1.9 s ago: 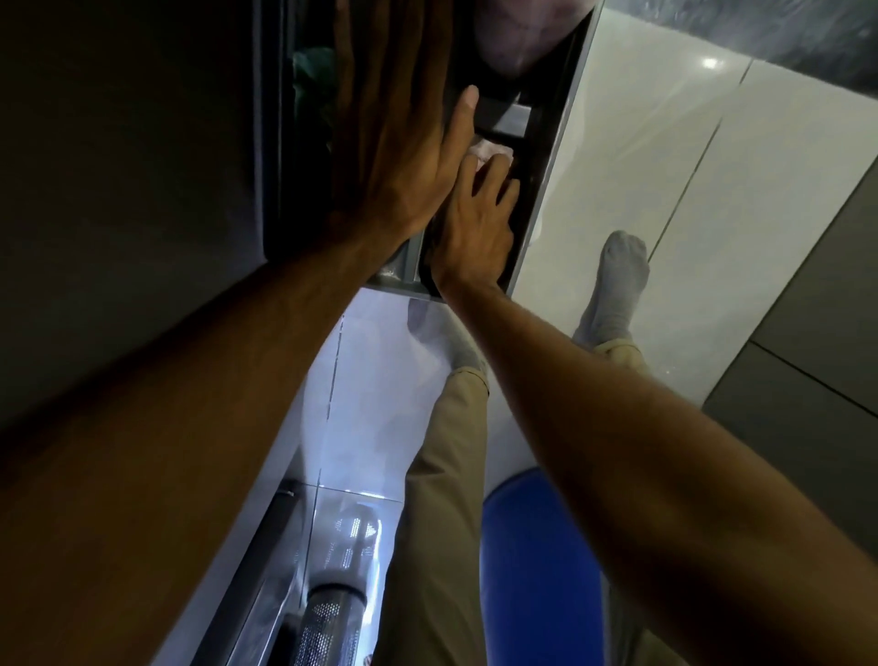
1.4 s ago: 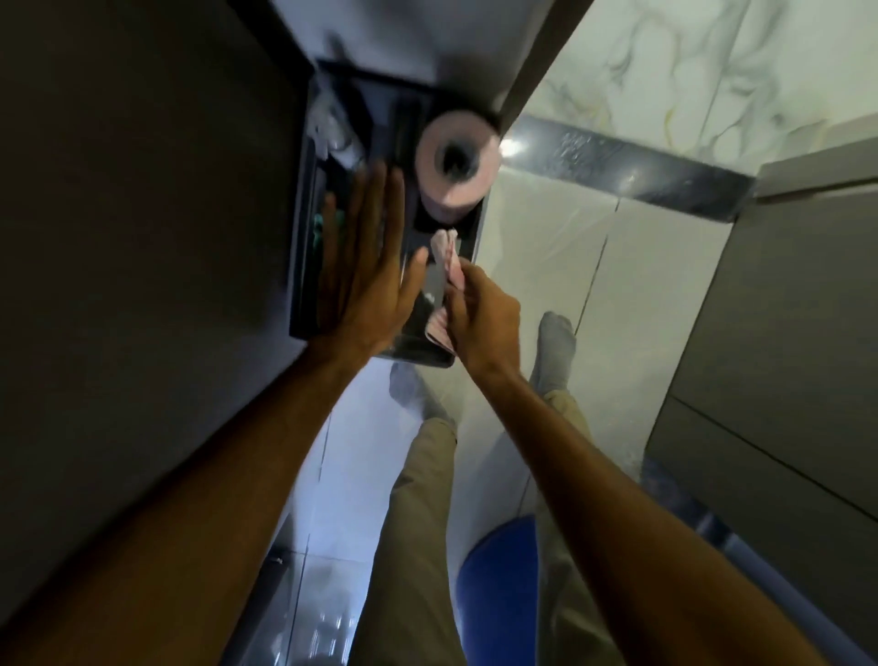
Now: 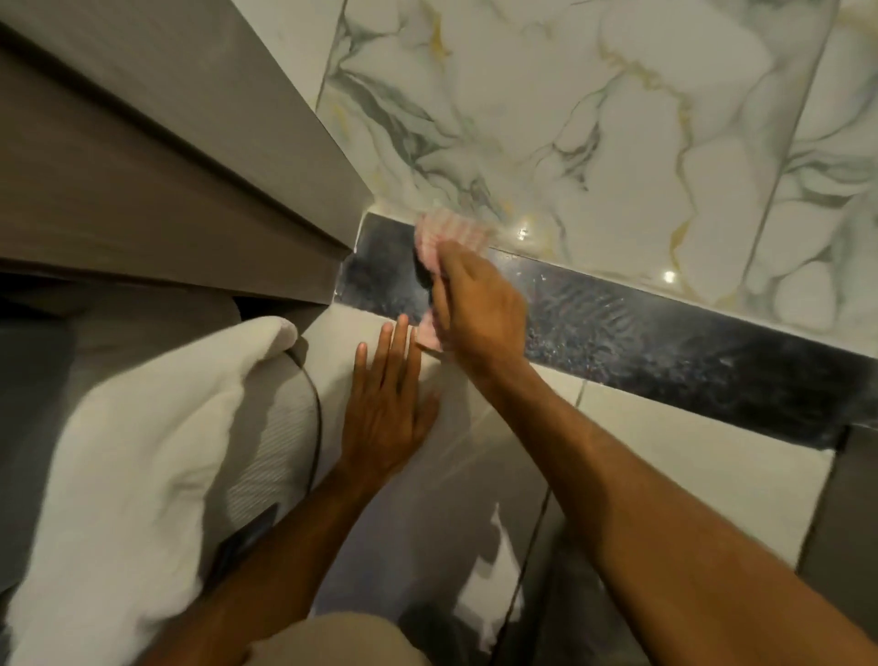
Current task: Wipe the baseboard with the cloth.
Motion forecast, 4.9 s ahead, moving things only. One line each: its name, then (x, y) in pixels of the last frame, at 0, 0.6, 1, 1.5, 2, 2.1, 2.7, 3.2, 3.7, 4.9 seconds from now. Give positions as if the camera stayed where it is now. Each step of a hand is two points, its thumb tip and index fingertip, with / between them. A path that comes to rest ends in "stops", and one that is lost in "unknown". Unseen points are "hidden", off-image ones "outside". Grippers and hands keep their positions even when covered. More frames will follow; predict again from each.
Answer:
pink checkered cloth: (442, 254) (430, 274) (434, 281) (440, 268) (470, 273) (451, 271) (483, 332) (499, 327) (562, 341) (703, 321)
left hand: (437, 384)/(410, 333) (414, 382)/(380, 334) (411, 381)/(372, 335) (408, 379)/(372, 333) (421, 383)/(387, 334) (420, 383)/(388, 333) (423, 390)/(398, 338) (455, 413)/(443, 355) (463, 414)/(450, 353) (496, 408)/(489, 349)
right hand: (428, 274)/(438, 253) (408, 285)/(412, 226) (417, 302)/(414, 245) (419, 284)/(417, 228) (448, 306)/(445, 242) (431, 308)/(429, 246) (467, 364)/(463, 313) (492, 361)/(500, 313) (536, 362)/(551, 312) (680, 294)/(723, 264)

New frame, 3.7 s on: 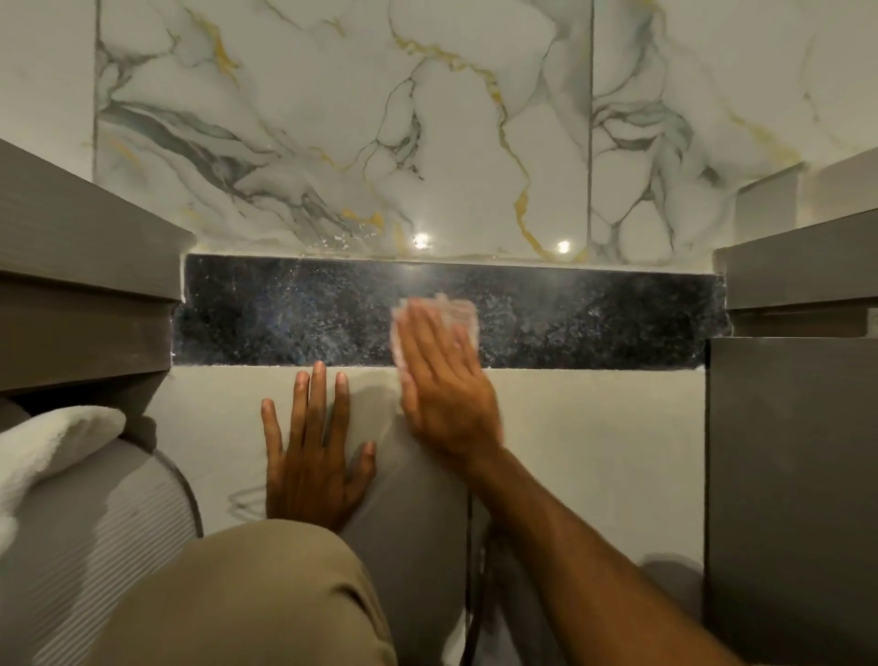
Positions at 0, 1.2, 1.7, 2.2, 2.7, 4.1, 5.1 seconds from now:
pink checkered cloth: (436, 336) (558, 280) (415, 264) (390, 269) (278, 380) (573, 328) (683, 330)
left hand: (359, 443)/(328, 382) (393, 425)/(368, 366) (309, 435)/(259, 388) (299, 438)/(246, 398) (279, 481)/(230, 442) (382, 427)/(353, 372) (412, 416)/(390, 353)
right hand: (417, 365)/(417, 310) (530, 260)/(560, 222) (380, 253)/(400, 222) (375, 299)/(388, 246) (275, 416)/(255, 363) (561, 336)/(596, 298) (648, 323)/(707, 316)

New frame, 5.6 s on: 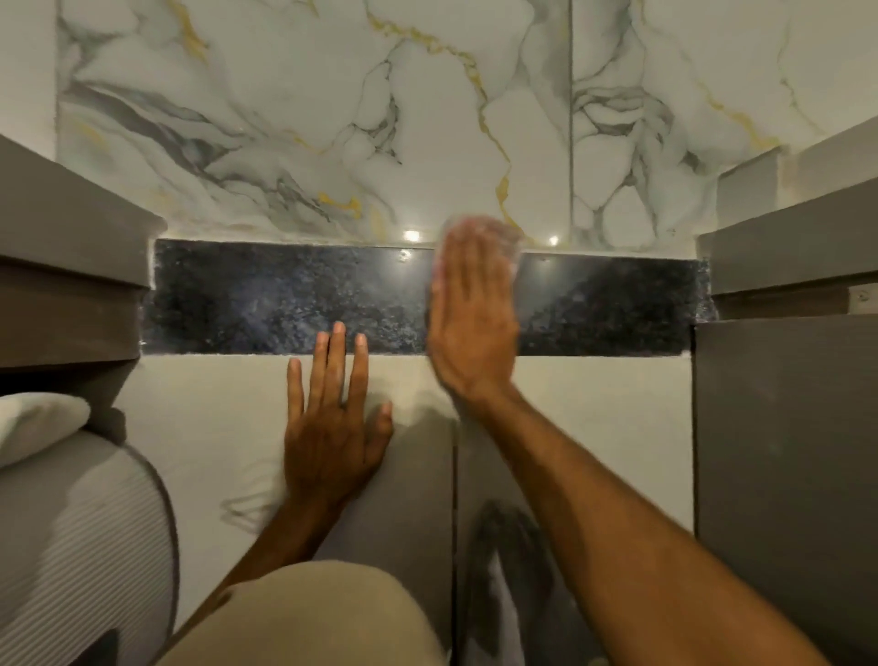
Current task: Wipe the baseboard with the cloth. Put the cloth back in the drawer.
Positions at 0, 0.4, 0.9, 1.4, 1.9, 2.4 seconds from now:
pink checkered cloth: (477, 261) (393, 246) (248, 233) (199, 266) (283, 408) hidden
left hand: (378, 396)/(348, 340) (319, 412)/(272, 372) (287, 445)/(235, 405) (270, 449)/(214, 419) (121, 649)/(54, 537) unknown
right hand: (449, 275)/(476, 223) (365, 278)/(369, 218) (215, 265)/(211, 201) (172, 319)/(178, 247) (296, 435)/(283, 373) unknown

